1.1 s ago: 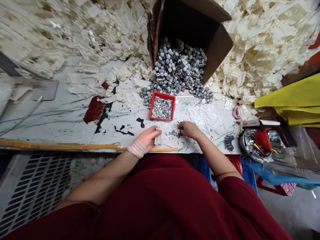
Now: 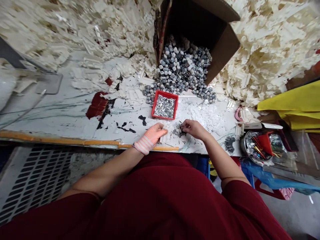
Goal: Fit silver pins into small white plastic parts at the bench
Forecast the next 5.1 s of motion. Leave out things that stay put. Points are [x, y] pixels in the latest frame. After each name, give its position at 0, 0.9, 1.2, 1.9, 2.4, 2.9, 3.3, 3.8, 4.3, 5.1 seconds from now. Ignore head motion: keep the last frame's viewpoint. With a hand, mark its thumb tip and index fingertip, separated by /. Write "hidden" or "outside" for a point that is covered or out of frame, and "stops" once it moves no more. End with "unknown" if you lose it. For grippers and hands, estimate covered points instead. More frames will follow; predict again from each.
white plastic housing: [164, 137] [168, 138] [169, 140] [166, 136] [169, 137] [169, 135] [169, 136] [169, 133] stops
right hand: [183, 130]/[180, 127] [171, 127]/[172, 129] [171, 131]/[172, 133] [180, 116]/[180, 117] [174, 129]/[175, 130] [179, 123]/[178, 124] [188, 116]/[185, 115] [175, 121]/[174, 122] [171, 125]/[171, 126] [186, 110]/[185, 109]

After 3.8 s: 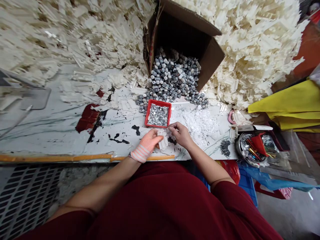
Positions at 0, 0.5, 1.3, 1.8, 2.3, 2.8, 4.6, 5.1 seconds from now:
right hand: [168, 129]/[168, 130] [165, 134]/[165, 134] [180, 117]/[179, 116] [163, 134]/[163, 134] [164, 144]/[165, 136] [197, 93]/[195, 88] [213, 99]/[213, 98] [169, 138]/[173, 139]

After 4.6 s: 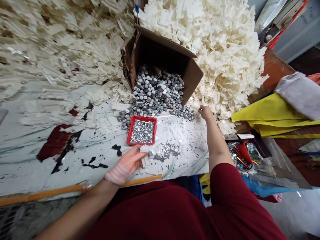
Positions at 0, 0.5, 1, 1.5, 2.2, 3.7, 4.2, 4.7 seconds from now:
white plastic housing: [146, 159] [143, 160] [142, 164] [144, 159] [138, 158] [135, 164] [136, 168] [140, 163]
white plastic cover piece: hidden [149, 155] [148, 160] [146, 155] [139, 155] [140, 163] [138, 167] [141, 162]
left hand: [149, 152]/[148, 149] [147, 154]/[143, 151] [144, 158]/[143, 153] [149, 160]/[146, 151] [142, 160]/[139, 150] [135, 171]/[137, 155] unknown
right hand: [199, 111]/[199, 110] [152, 160]/[158, 158] [149, 164]/[156, 161] [149, 163]/[155, 161] [140, 167]/[150, 161] [138, 171]/[140, 156] [136, 168]/[141, 162] [145, 158]/[148, 150]

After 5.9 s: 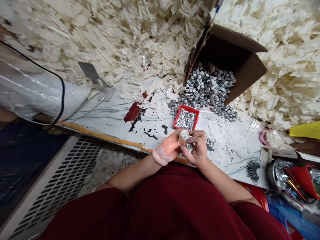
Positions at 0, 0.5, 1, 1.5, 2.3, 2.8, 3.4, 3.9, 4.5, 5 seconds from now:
white plastic housing: hidden hidden [141, 117] [156, 127] [185, 146] [182, 146] [182, 149] [186, 149] stops
left hand: [187, 140]/[187, 135] [138, 120]/[137, 119] [149, 114]/[141, 114] unknown
right hand: [181, 146]/[186, 143] [205, 132]/[207, 129] [219, 145]/[219, 143] [204, 147]/[201, 144] [191, 137]/[190, 138] [207, 137]/[207, 134] [203, 147]/[200, 145] [190, 141]/[190, 143] [202, 130]/[201, 131] [197, 134]/[196, 135]

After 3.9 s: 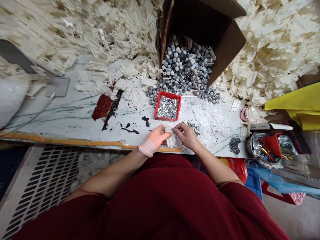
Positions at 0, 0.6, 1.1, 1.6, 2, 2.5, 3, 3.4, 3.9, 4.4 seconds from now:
right hand: [174, 130]/[174, 131] [186, 116]/[186, 117] [181, 121]/[181, 122] [182, 122]/[181, 123] [182, 122]/[182, 123] [177, 129]/[178, 131] [177, 126]/[179, 128] [176, 126]/[177, 128] [181, 111]/[181, 111] [197, 90]/[196, 89]

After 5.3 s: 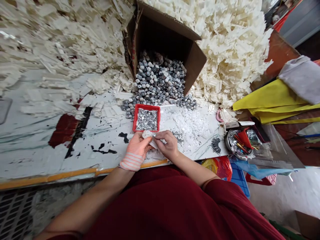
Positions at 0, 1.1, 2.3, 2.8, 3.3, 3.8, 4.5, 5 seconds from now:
white plastic housing: [149, 137] [153, 140] [152, 150] [148, 148] [149, 149] [148, 150] [150, 144] [144, 138]
white plastic cover piece: hidden hidden hidden hidden [165, 143] [154, 145] [151, 142] [146, 137]
left hand: [154, 136]/[148, 135] [155, 141]/[157, 137] [155, 144]/[154, 140] [151, 142]/[154, 139] [151, 142]/[150, 141] [152, 144]/[150, 142] [154, 146]/[151, 138] [145, 141]/[143, 133]
right hand: [154, 140]/[153, 140] [156, 140]/[158, 139] [203, 102]/[204, 105] [208, 103]/[208, 100] [164, 134]/[163, 130] [154, 141]/[155, 136] [150, 141]/[155, 143] [145, 150]/[155, 147]

